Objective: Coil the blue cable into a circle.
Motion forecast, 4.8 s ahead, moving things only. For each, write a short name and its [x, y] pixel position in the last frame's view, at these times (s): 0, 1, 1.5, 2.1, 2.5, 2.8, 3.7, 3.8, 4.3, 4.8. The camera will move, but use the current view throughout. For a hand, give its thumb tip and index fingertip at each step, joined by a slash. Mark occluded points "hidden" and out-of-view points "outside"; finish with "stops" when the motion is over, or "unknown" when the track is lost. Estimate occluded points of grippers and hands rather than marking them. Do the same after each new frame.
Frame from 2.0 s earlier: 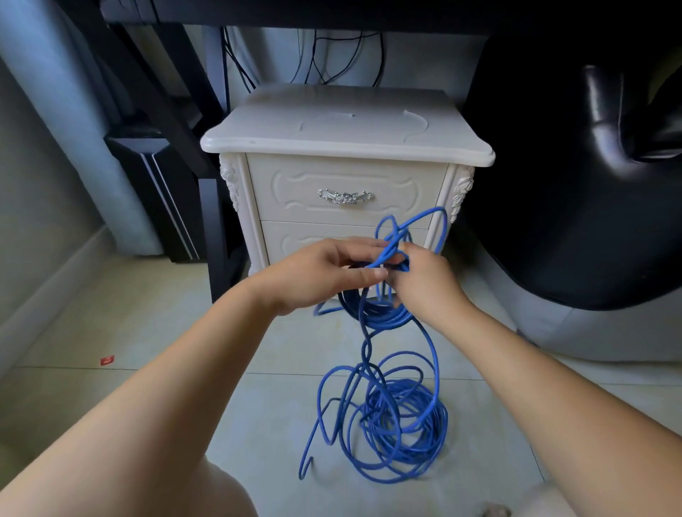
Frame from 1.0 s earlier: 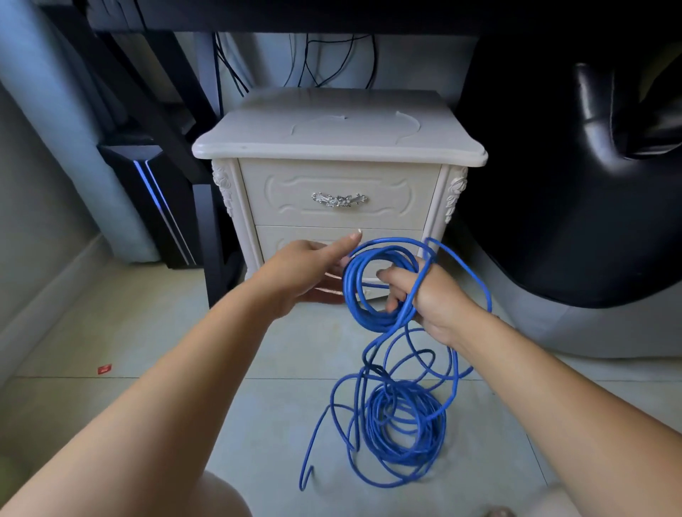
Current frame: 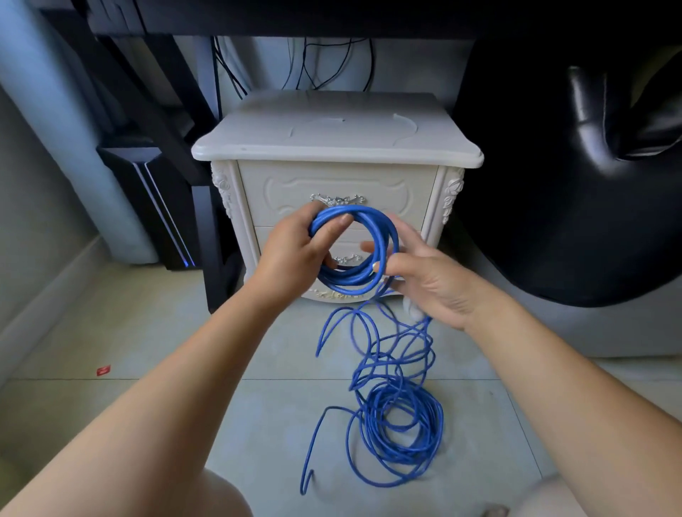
blue cable: [357, 275] [356, 258] [354, 237] [356, 252] [355, 238] [368, 242] [358, 252] [355, 260] [369, 245] [362, 291]
left hand: [344, 214]/[334, 234] [344, 259]/[366, 210] [315, 236]/[330, 231] [347, 262]/[355, 221] [328, 240]/[350, 227] [312, 224]/[331, 210] [344, 260]/[358, 218] [337, 261]/[359, 225] [321, 240]/[333, 230] [355, 252]/[347, 224]
right hand: [377, 269]/[367, 221] [361, 262]/[360, 256] [331, 273]/[350, 265] [367, 260]/[365, 265] [355, 256]/[369, 267] [339, 255]/[353, 261] [371, 263]/[368, 265] [363, 266]/[364, 266] [343, 259]/[347, 258] [373, 248]/[366, 255]

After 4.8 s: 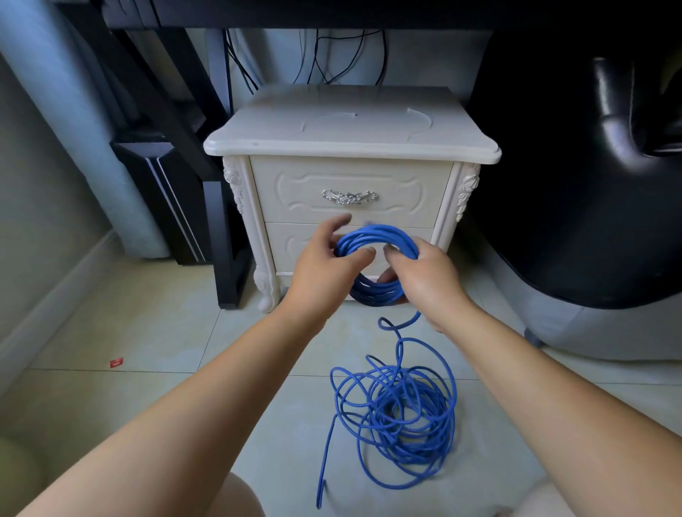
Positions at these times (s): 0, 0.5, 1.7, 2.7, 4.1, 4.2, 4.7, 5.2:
blue cable: [375, 290] [372, 255] [365, 261] [369, 282] [361, 287] [352, 279] [368, 291] [368, 305]
left hand: [369, 250]/[360, 221] [347, 258]/[364, 253] [356, 268]/[362, 212] [351, 242]/[362, 244] [341, 241]/[352, 239] [336, 236]/[349, 232] [360, 258]/[346, 203] [349, 254]/[358, 222]
right hand: [387, 246]/[380, 253] [379, 255]/[386, 251] [383, 265]/[374, 250] [367, 260]/[365, 260] [366, 247]/[366, 257] [356, 254]/[355, 265] [378, 262]/[372, 260] [365, 280]/[375, 257]

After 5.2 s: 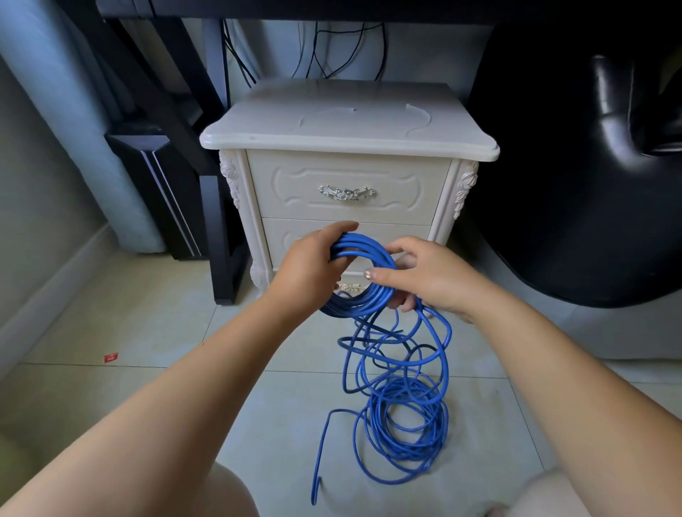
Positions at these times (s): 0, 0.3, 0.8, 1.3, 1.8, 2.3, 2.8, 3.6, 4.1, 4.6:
blue cable: [364, 302] [366, 290] [358, 290] [359, 296] [399, 259] [415, 251] [406, 271] [405, 267] [408, 263] [390, 288]
left hand: [345, 250]/[355, 218] [347, 240]/[346, 222] [345, 242]/[349, 217] [346, 238]/[355, 230] [417, 310]/[385, 292] [428, 297]/[381, 297] [338, 247]/[353, 239] [357, 280]/[370, 230] [370, 292]/[347, 216] [357, 253]/[360, 242]
right hand: [362, 276]/[372, 253] [377, 247]/[397, 251] [362, 244]/[392, 246] [353, 263]/[362, 242] [410, 225]/[407, 230] [422, 222]/[418, 227] [430, 230]/[427, 232] [433, 220]/[430, 225] [437, 215]/[433, 220] [418, 241]/[415, 236]

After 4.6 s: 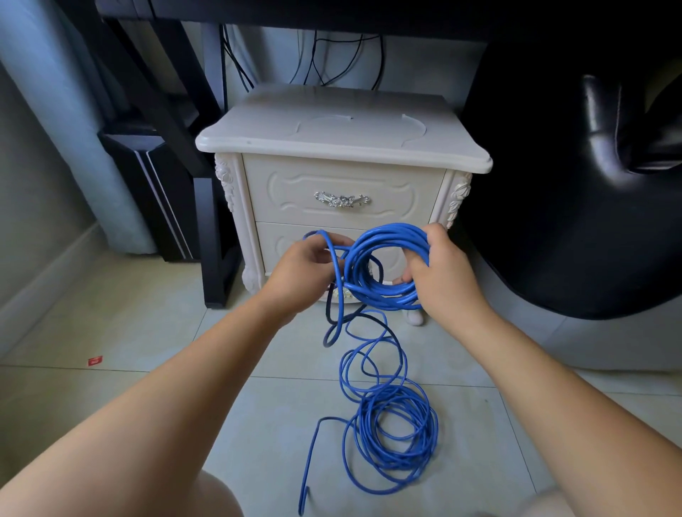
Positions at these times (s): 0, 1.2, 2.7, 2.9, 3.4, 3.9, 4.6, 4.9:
blue cable: [384, 296] [374, 267] [335, 263] [337, 267] [355, 298] [347, 299] [387, 312] [365, 321]
left hand: [351, 261]/[355, 249] [385, 277]/[383, 207] [299, 217]/[309, 199] [308, 219]/[320, 202] [330, 258]/[351, 248] [322, 265]/[349, 250] [410, 343]/[399, 304] [329, 235]/[335, 252]
right hand: [413, 250]/[409, 245] [386, 279]/[376, 264] [421, 264]/[419, 264] [412, 266]/[416, 258] [401, 228]/[401, 225] [355, 340]/[340, 255] [385, 273]/[373, 262] [379, 282]/[363, 272]

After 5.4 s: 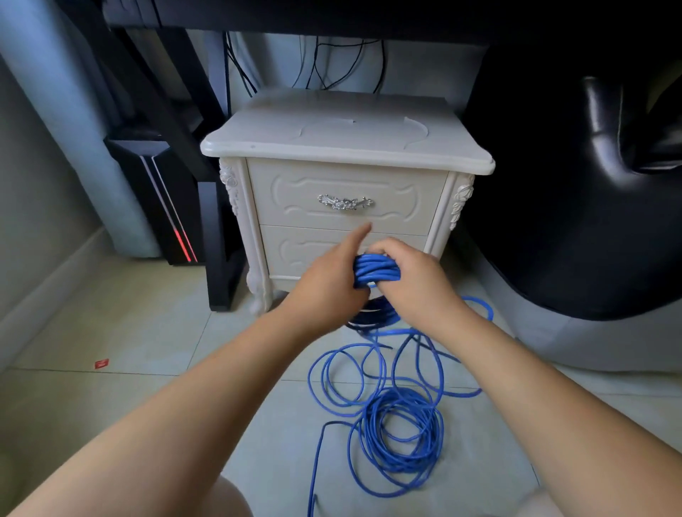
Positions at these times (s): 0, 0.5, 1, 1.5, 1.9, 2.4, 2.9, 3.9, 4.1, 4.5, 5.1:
blue cable: [375, 273] [362, 287] [371, 257] [369, 255] [370, 280] [359, 270] [372, 240] [352, 274] [351, 264] [362, 268] [364, 279]
left hand: [361, 286]/[373, 227] [341, 239]/[354, 237] [358, 270]/[375, 224] [338, 253]/[360, 242] [343, 243]/[363, 230] [330, 236]/[348, 225] [372, 260]/[360, 216] [313, 239]/[331, 224] [306, 235]/[325, 219] [328, 229]/[336, 222] [355, 249]/[348, 214]
right hand: [379, 278]/[360, 261] [362, 247]/[368, 249] [383, 259]/[386, 258] [372, 259]/[380, 244] [366, 245]/[379, 240] [357, 245]/[384, 235] [384, 252]/[386, 250] [356, 256]/[357, 255] [383, 251]/[379, 263] [397, 216]/[383, 215] [379, 245]/[377, 244]

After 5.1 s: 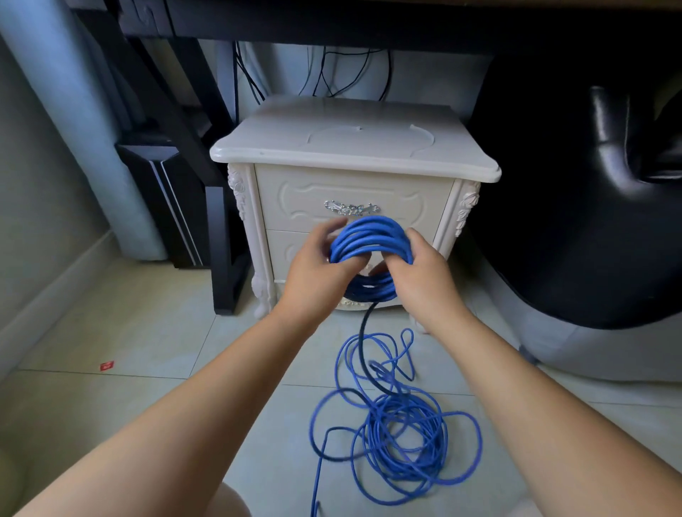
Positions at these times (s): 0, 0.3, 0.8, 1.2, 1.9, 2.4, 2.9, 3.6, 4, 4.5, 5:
blue cable: [371, 286] [368, 261] [358, 284] [347, 287] [371, 280] [362, 303] [382, 284] [389, 295] [374, 269] [361, 300] [370, 257]
left hand: [363, 256]/[356, 221] [345, 264]/[366, 221] [324, 241]/[337, 230] [321, 250]/[328, 237] [354, 283]/[383, 225] [332, 257]/[351, 236] [387, 267]/[345, 240] [358, 269]/[354, 212] [352, 267]/[370, 230] [342, 263]/[346, 249] [361, 270]/[359, 244]
right hand: [386, 252]/[385, 251] [373, 262]/[377, 250] [359, 262]/[389, 267] [358, 256]/[365, 250] [381, 282]/[366, 258] [355, 272]/[364, 266] [383, 247]/[379, 256] [395, 260]/[395, 261] [376, 272]/[383, 268] [364, 256]/[370, 250] [382, 272]/[364, 249]

